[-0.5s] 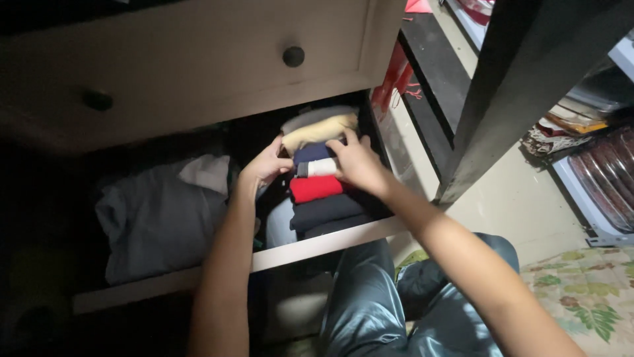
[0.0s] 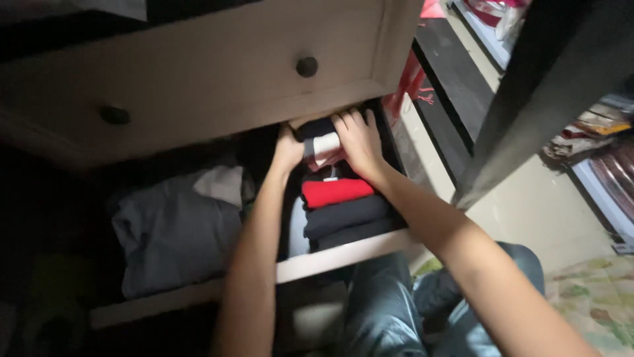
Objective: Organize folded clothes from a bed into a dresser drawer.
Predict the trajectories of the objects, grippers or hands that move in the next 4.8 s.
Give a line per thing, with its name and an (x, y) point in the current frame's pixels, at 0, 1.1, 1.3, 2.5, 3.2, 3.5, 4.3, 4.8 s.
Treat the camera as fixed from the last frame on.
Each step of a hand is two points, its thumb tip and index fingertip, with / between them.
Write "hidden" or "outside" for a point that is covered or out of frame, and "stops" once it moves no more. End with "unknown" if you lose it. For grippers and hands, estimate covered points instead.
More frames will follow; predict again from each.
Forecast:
bunch of folded white, navy and yellow clothes: (320, 140) (314, 128) (314, 128) (314, 128) (314, 128) (314, 128) hidden hidden
bunch of folded red and black clothes: (342, 203) (314, 188) (306, 162) (323, 138) (314, 143) stops
folded black garment: (353, 234) (353, 234) (353, 234) (326, 185) (328, 170) (331, 171) (321, 181) (321, 181)
left hand: (318, 147)/(297, 119) (300, 214)/(304, 161) (300, 185)/(293, 138) (307, 166)/(295, 132) (313, 189)/(342, 158) (328, 182)/(356, 164) (392, 198)/(415, 167) outside
right hand: (342, 143)/(334, 120) (345, 199)/(322, 176) (334, 170)/(323, 148) (339, 178)/(328, 158) (356, 214)/(343, 168) (352, 195)/(355, 179) (454, 221)/(449, 208) outside

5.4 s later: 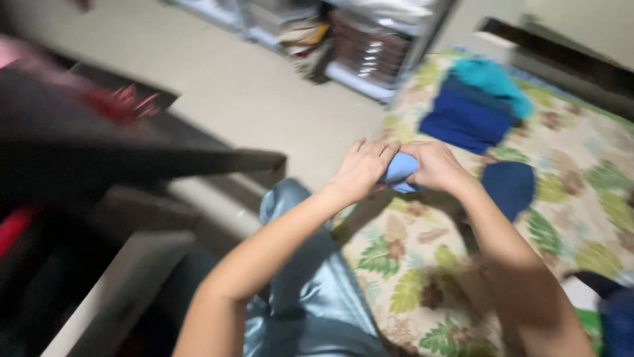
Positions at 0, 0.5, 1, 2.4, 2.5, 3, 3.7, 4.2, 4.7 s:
folded light blue garment: (400, 170) (59, 278) (80, 250) (98, 254) stops
left hand: (381, 181)/(396, 147) (81, 288)/(44, 266) (103, 269)/(66, 247) (26, 347)/outside (29, 346)/outside (162, 232)/(107, 205) (415, 170)/(421, 126) stops
right hand: (407, 182)/(399, 157) (108, 258)/(62, 250) (92, 242)/(72, 240) (52, 313)/outside (47, 317)/outside (153, 222)/(130, 183) (440, 170)/(465, 132) (443, 172)/(468, 139) (445, 173)/(470, 140)

